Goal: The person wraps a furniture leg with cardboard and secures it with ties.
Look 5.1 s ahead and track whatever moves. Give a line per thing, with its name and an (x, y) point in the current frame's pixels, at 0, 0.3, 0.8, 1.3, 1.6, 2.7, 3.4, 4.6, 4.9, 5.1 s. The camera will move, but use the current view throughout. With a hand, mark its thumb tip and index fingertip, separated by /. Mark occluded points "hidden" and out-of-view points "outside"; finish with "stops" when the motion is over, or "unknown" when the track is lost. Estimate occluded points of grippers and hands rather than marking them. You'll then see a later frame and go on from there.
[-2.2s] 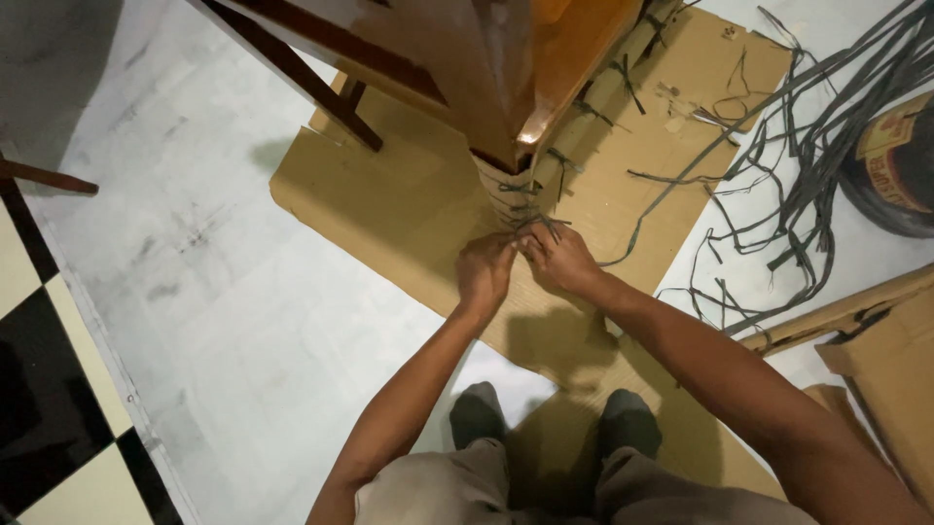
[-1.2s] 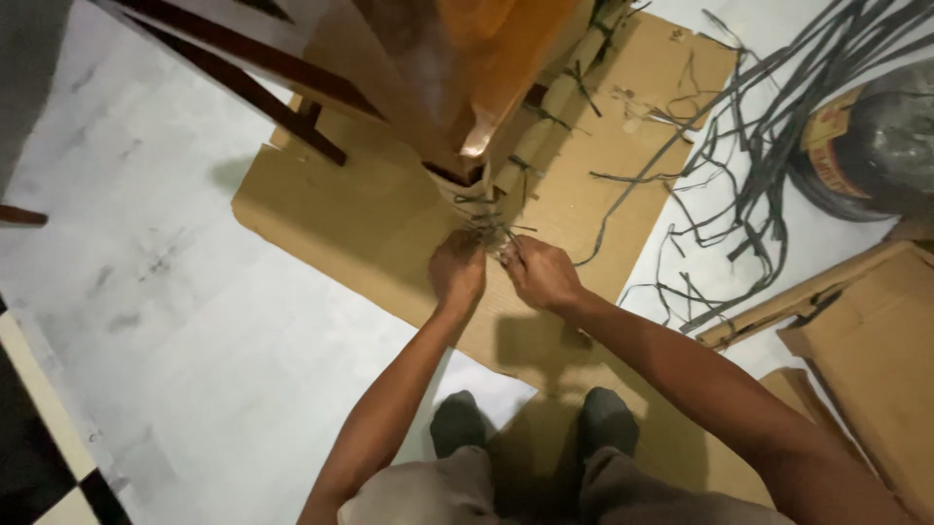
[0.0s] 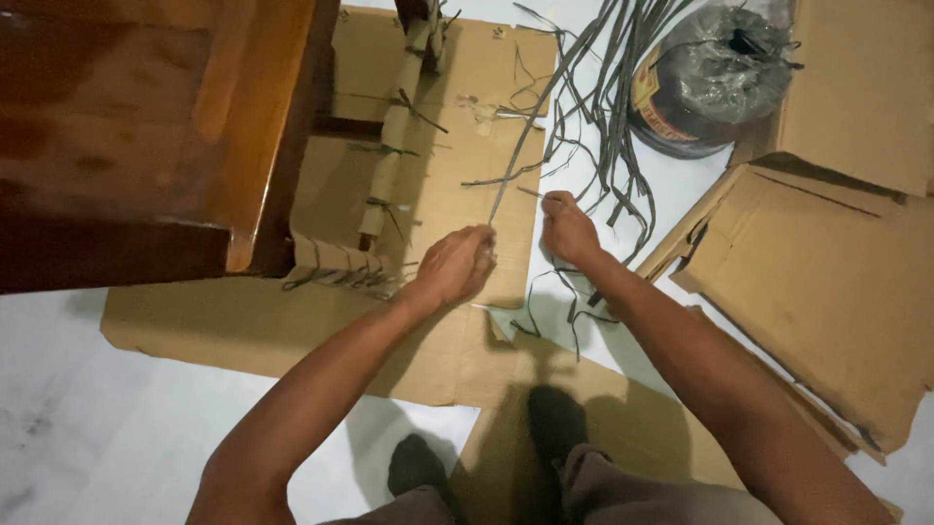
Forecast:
short dark plastic tie: (546, 200) (475, 253) (457, 295) (444, 216) (414, 235) (401, 261) (404, 277) (400, 278) (395, 274) (394, 273)
left hand: (486, 256)/(492, 235) (468, 253)/(472, 226) (426, 309)/(422, 312) (367, 278)/(363, 262) (372, 267)/(367, 249) (371, 290)/(374, 275) (401, 281)/(400, 285) (405, 275)/(409, 275) stops
right hand: (547, 222)/(543, 209) (485, 256)/(478, 245) (477, 283)/(481, 280) (496, 199)/(496, 209) (454, 225)/(451, 226) (430, 259)/(431, 257) (415, 286)/(413, 282) (402, 286)/(401, 268) (406, 279)/(391, 271) (406, 282)/(390, 267)

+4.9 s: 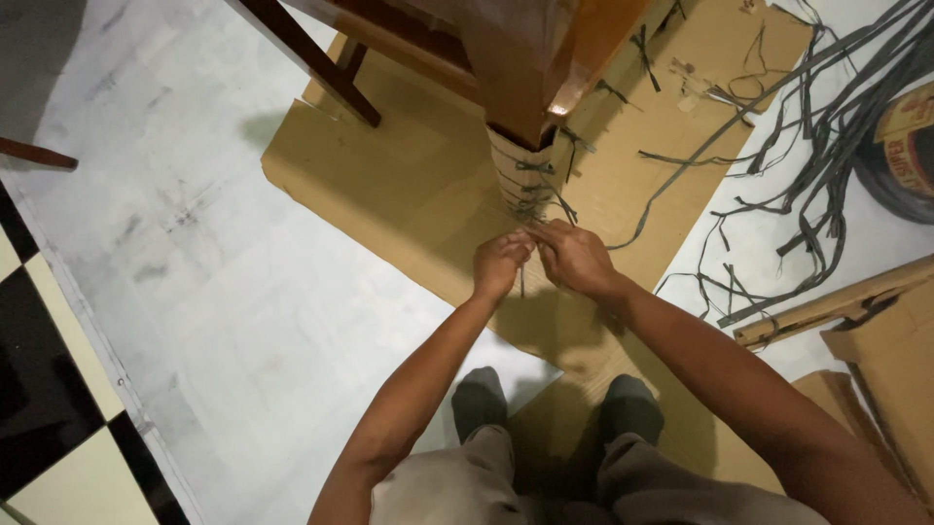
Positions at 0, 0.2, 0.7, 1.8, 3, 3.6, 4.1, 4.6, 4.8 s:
short dark plastic tie: (527, 235) (526, 233) (526, 233) (527, 230) (525, 216) (528, 210) (528, 221) (523, 228) (519, 229)
left hand: (526, 245)/(531, 244) (529, 246)/(532, 247) (523, 237)/(521, 239) (519, 242)/(521, 226) (493, 225)/(494, 224) (494, 218)/(507, 206) (504, 235)/(514, 224) (520, 237)/(516, 233) (499, 220)/(507, 227)
right hand: (542, 244)/(530, 231) (539, 247)/(529, 226) (536, 240)/(530, 233) (535, 236)/(531, 234) (560, 211)/(569, 207) (556, 198)/(563, 195) (558, 225)/(551, 230) (531, 233)/(526, 226) (526, 231)/(525, 224)

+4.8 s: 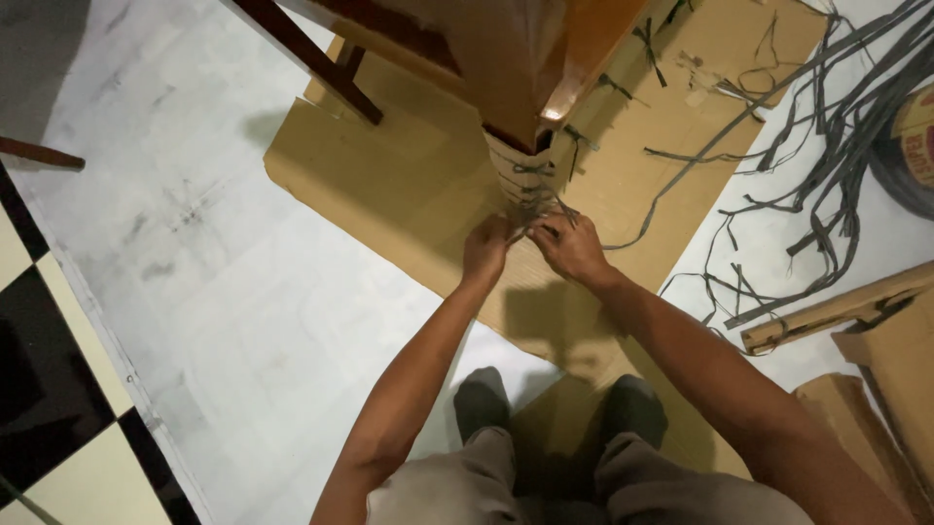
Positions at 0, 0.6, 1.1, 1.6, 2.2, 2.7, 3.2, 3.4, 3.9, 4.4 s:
short dark plastic tie: (524, 227) (530, 222) (531, 220) (529, 218) (528, 218) (532, 214) (534, 211) stops
left hand: (503, 218)/(512, 225) (520, 217)/(519, 213) (523, 221)/(525, 220) (519, 224)/(522, 217) (522, 223)/(519, 214) (511, 212)/(511, 207) (513, 207)/(507, 208) (510, 205)/(508, 207) (511, 203)/(502, 198) (477, 181)/(478, 170)
right hand: (531, 230)/(529, 223) (539, 220)/(542, 215) (540, 222)/(538, 226) (531, 226)/(530, 226) (531, 229)/(541, 230) (555, 214)/(557, 212) (552, 208)/(555, 209) (550, 209)/(552, 215) (571, 184)/(564, 179) (593, 152)/(592, 130)

